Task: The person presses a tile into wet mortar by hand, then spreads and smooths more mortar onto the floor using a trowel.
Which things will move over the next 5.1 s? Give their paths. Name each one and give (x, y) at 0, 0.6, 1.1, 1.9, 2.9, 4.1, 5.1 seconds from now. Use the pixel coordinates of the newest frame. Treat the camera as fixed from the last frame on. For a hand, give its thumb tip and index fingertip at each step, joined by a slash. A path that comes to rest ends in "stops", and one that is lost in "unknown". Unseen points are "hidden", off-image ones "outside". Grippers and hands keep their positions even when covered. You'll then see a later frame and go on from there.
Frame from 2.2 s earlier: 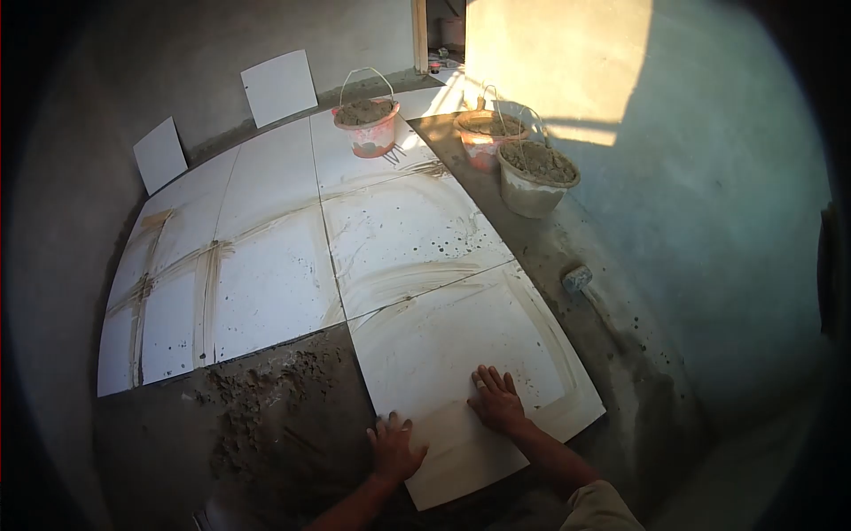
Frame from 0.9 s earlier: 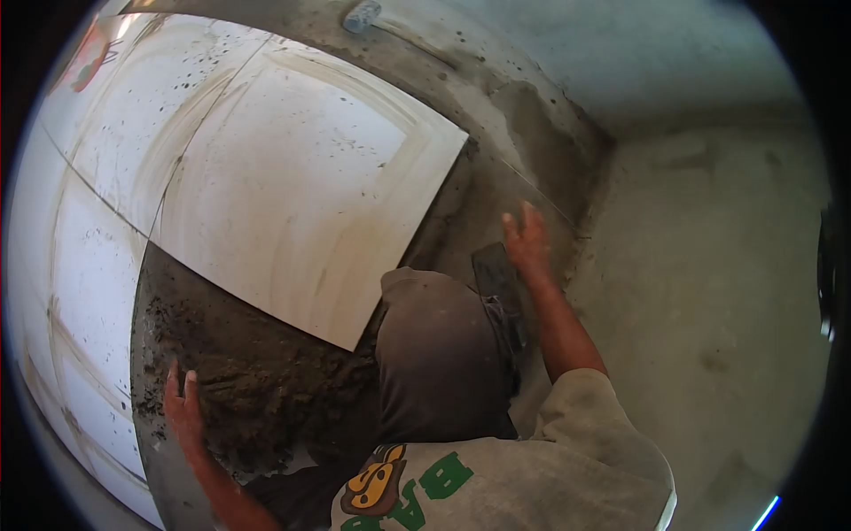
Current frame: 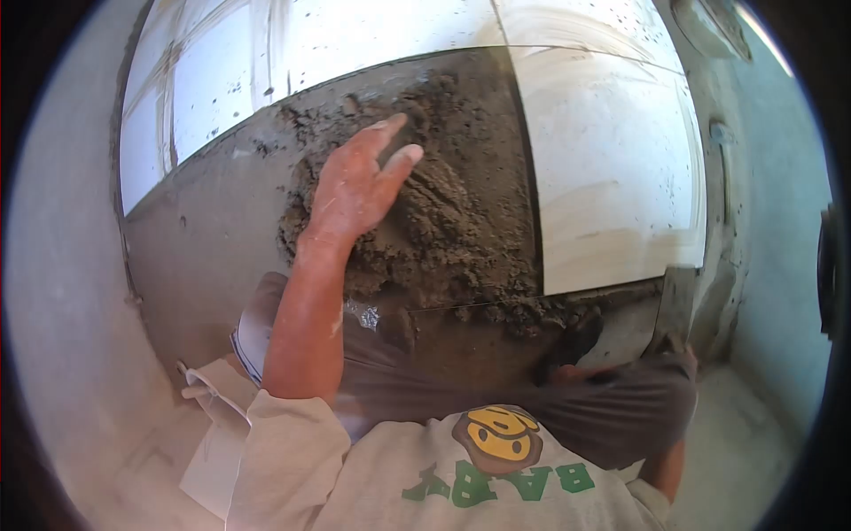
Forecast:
metal plastering trowel: (675, 316) (467, 215) (385, 229) (284, 202) (285, 286) (285, 222) (251, 207)
left hand: (414, 147)/(393, 118) (251, 115)/(248, 108) (280, 108)/(281, 98) (265, 141)/(262, 125) (285, 220)/(268, 188) (258, 201)/(251, 165) (236, 178)/(227, 144)
right hand: (669, 350)/(678, 344) (478, 262)/(498, 253) (396, 250)/(412, 242) (329, 222)/(339, 202) (338, 288)/(353, 268) (306, 217)/(338, 194) (267, 182)/(288, 196)

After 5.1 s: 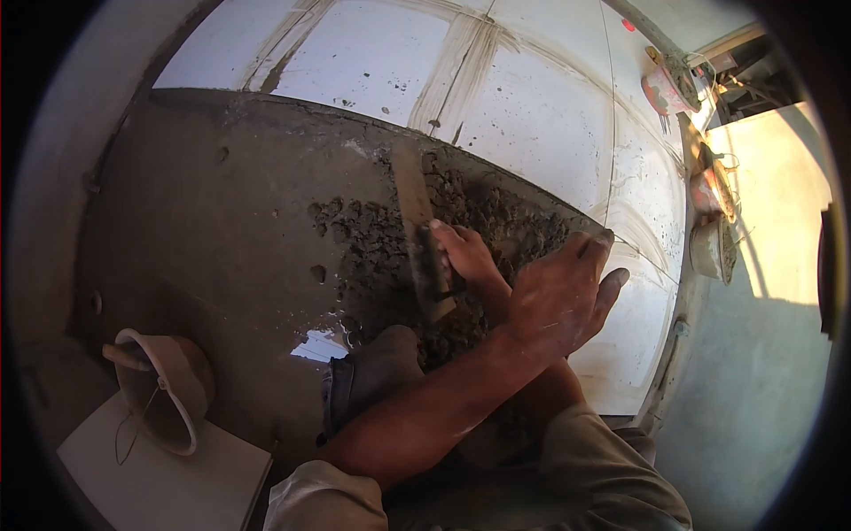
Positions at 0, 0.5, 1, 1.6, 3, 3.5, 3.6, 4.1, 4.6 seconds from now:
metal plastering trowel: (423, 236) (495, 271) (482, 259) (453, 255) (452, 323) (465, 314) (469, 299) (482, 328) (483, 273)
left hand: (619, 280)/(606, 239) (604, 281)/(589, 243) (614, 284)/(594, 261) (532, 199)/(514, 195) (527, 199)/(515, 220) (539, 199)/(525, 227) (536, 197)/(522, 226) (540, 208)/(516, 208) (540, 208)/(515, 199)
right hand: (438, 222)/(441, 247) (431, 276)/(429, 292) (499, 262)/(494, 280) (443, 282)/(448, 290) (448, 354)/(460, 348) (458, 342)/(473, 335) (458, 326)/(474, 319) (489, 349)/(501, 341) (489, 305)/(496, 300)

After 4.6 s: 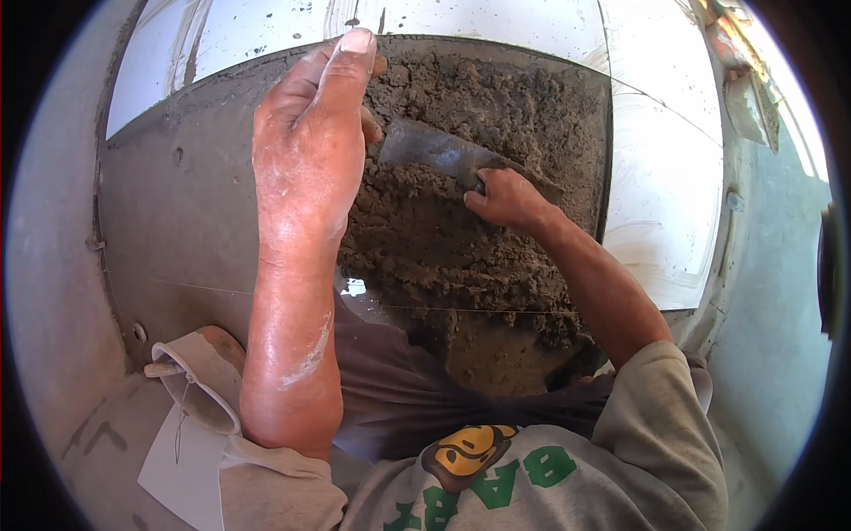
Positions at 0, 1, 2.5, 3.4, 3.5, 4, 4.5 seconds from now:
metal plastering trowel: (455, 161) (410, 238) (401, 173) (397, 95) (401, 96) (574, 176) (595, 137)
left hand: (371, 40)/(374, 50) (335, 66)/(345, 72) (249, 44)/(288, 50) (305, 7)/(338, 19) outside/(361, 15) outside/(402, 17) outside/(463, 17)
right hand: (471, 197)/(485, 189) (416, 268)/(430, 255) (397, 202)/(415, 190) (388, 119)/(416, 123) (390, 116)/(416, 120) (571, 163)/(579, 182) (572, 168)/(574, 191)

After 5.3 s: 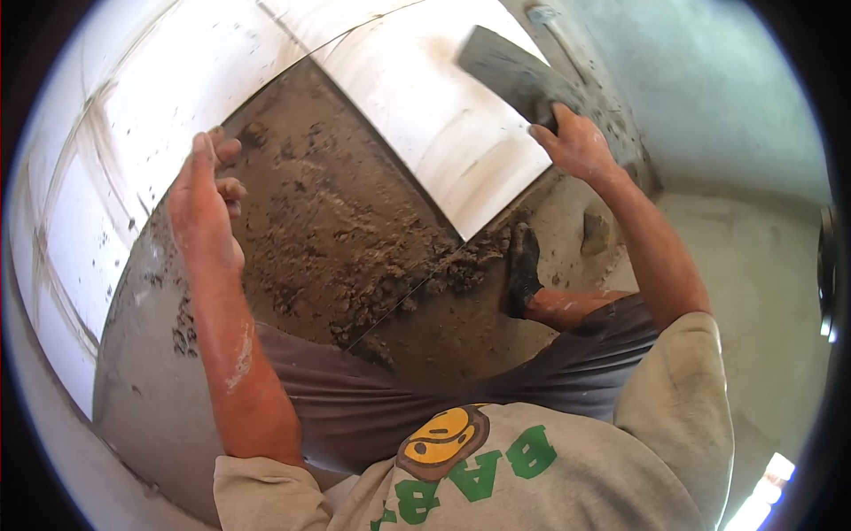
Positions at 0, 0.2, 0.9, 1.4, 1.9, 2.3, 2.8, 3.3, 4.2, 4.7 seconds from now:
metal plastering trowel: (528, 88) (595, 161) (626, 209) (601, 184) (591, 192) (606, 197) (576, 208) (600, 225) (546, 253) (591, 234)
left hand: (201, 135)/(218, 135) (295, 81)/(303, 94) (427, 89)/(411, 95) (434, 137)/(411, 132) (459, 145)/(437, 138) (454, 145)/(433, 143) (495, 161)/(474, 149) (566, 172)/(542, 163) (531, 212)/(512, 186) (514, 204)/(494, 181)
right hand: (535, 132)/(555, 125) (578, 176)/(577, 187) (611, 223)/(622, 228) (589, 192)/(596, 200) (584, 207)/(588, 214) (596, 211)/(600, 219) (574, 227)/(580, 226) (590, 233)/(597, 238) (541, 264)/(549, 262) (583, 251)/(591, 256)

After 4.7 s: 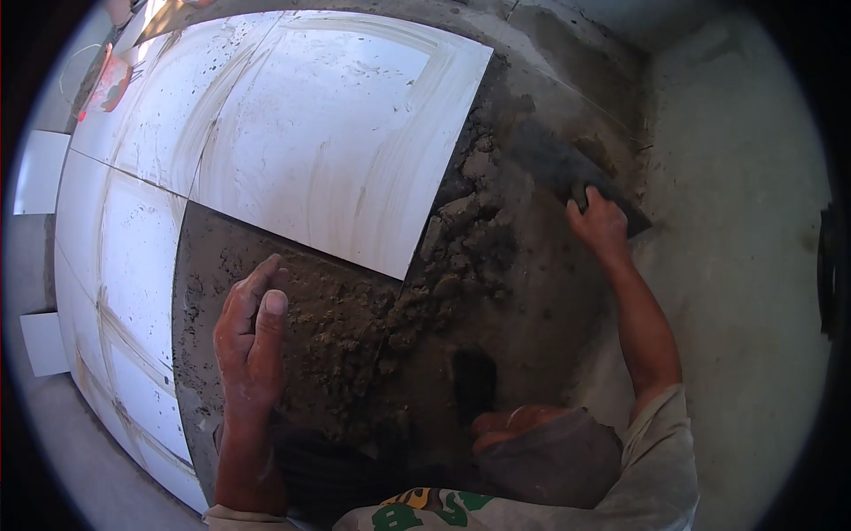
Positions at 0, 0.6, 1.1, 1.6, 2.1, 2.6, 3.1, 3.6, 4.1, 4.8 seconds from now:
metal plastering trowel: (572, 173) (518, 233) (490, 317) (511, 316) (219, 313) (296, 229) (535, 194) (505, 265) (477, 355) (518, 368)
left hand: (273, 294)/(271, 265) (287, 303)/(281, 272) (291, 312)/(282, 279) (355, 376)/(329, 333) (266, 467)/(207, 398) (206, 406)/(172, 347) (310, 286)/(343, 238) (538, 381)/(520, 355) (490, 499)/(482, 478) (473, 520)/(469, 502)
right hand: (570, 203)/(588, 201) (519, 251)/(529, 238) (493, 333)/(507, 319) (520, 330)/(523, 311) (248, 336)/(238, 316) (344, 261)/(338, 239) (532, 229)/(547, 217) (504, 293)/(515, 281) (474, 382)/(487, 371) (510, 384)/(519, 387)

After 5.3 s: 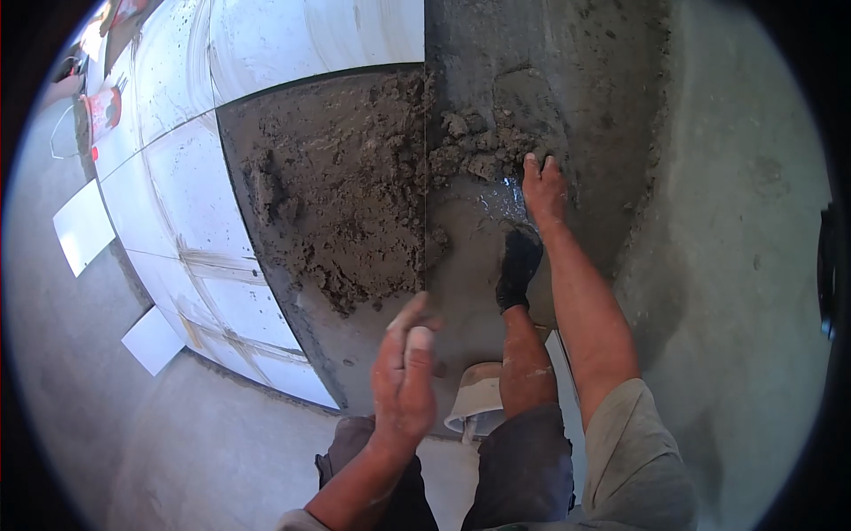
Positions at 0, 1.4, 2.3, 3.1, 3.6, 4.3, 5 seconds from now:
metal plastering trowel: (529, 149) (469, 237) (306, 283) (302, 248) (287, 233) (267, 182) (265, 166)
left hand: (420, 329)/(417, 299) (369, 340)/(379, 328) (289, 378)/(307, 363) (302, 361)/(321, 349) (298, 357)/(324, 347) (296, 348)/(324, 339) (299, 347)/(322, 337)
right hand: (528, 156)/(543, 162) (489, 215)/(478, 231) (320, 307)/(330, 302) (307, 261)/(321, 249) (283, 237)/(301, 230) (271, 189)/(282, 172) (257, 168)/(280, 159)

